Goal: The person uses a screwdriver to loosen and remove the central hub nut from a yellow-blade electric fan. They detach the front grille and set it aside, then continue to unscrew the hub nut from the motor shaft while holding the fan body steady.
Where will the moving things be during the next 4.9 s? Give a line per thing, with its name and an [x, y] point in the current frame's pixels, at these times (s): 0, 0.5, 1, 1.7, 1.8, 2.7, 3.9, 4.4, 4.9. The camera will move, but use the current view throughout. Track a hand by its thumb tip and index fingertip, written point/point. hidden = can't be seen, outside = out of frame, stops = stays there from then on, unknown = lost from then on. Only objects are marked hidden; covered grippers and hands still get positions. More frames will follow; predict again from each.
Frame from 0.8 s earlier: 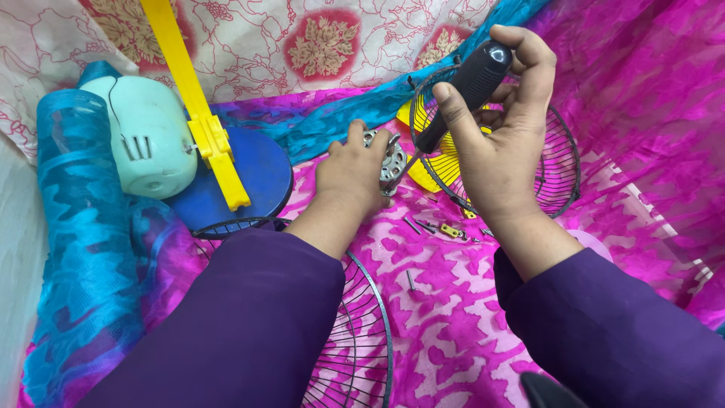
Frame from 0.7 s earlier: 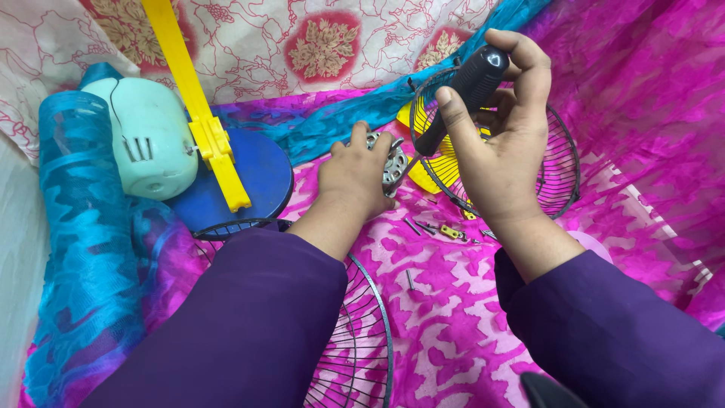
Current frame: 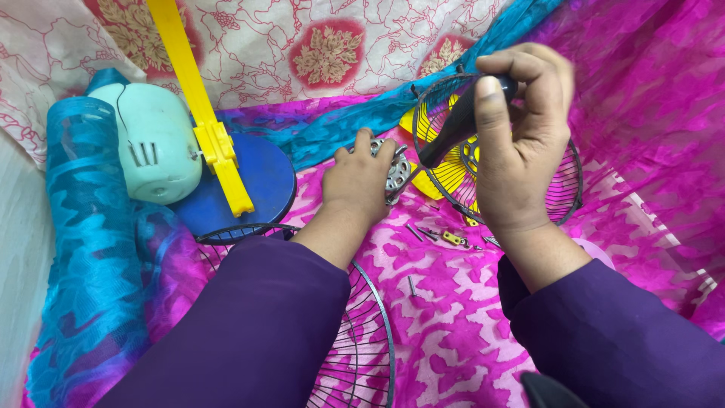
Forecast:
black-handled screwdriver: [453, 131] [452, 132] [454, 130] [454, 134] [453, 134] [451, 125] [473, 130] [515, 141] [478, 166]
silver metal fan motor: [390, 171] [389, 172] [389, 171] [390, 173] [389, 173] [390, 173] [390, 172] [389, 168] [362, 161]
left hand: [380, 207]/[389, 147] [379, 209]/[388, 149] [380, 208]/[389, 147] [381, 208]/[389, 149] [381, 208]/[388, 149] [381, 210]/[388, 149] [387, 213]/[391, 150] [400, 204]/[387, 142] [387, 176]/[336, 125]
right hand: [479, 83]/[488, 60] [489, 79]/[491, 63] [502, 85]/[507, 57] [502, 80]/[498, 74] [506, 85]/[498, 73] [501, 78]/[493, 64] [509, 75]/[513, 58] [542, 143]/[560, 143] [445, 206]/[448, 183]

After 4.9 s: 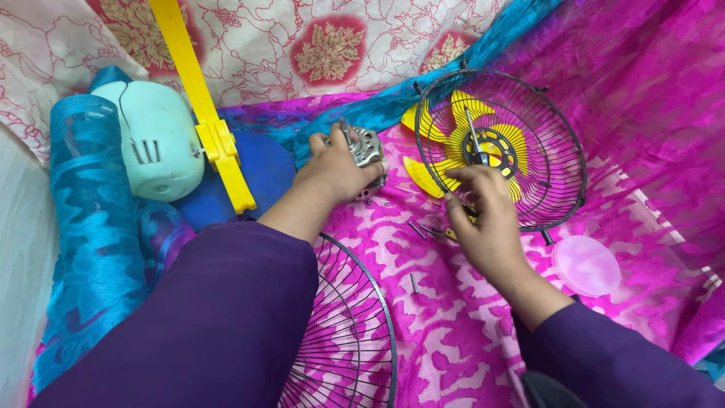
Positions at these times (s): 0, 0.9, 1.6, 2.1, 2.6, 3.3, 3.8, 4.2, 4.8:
black-handled screwdriver: [480, 160] [485, 175] stops
right hand: [447, 201]/[450, 178] [386, 185]/[386, 181] [384, 201]/[384, 183] [382, 187]/[385, 185] [384, 189]/[389, 178] [383, 191]/[387, 193] [392, 227]/[399, 218] [373, 243]/[358, 217] [366, 236]/[361, 211]

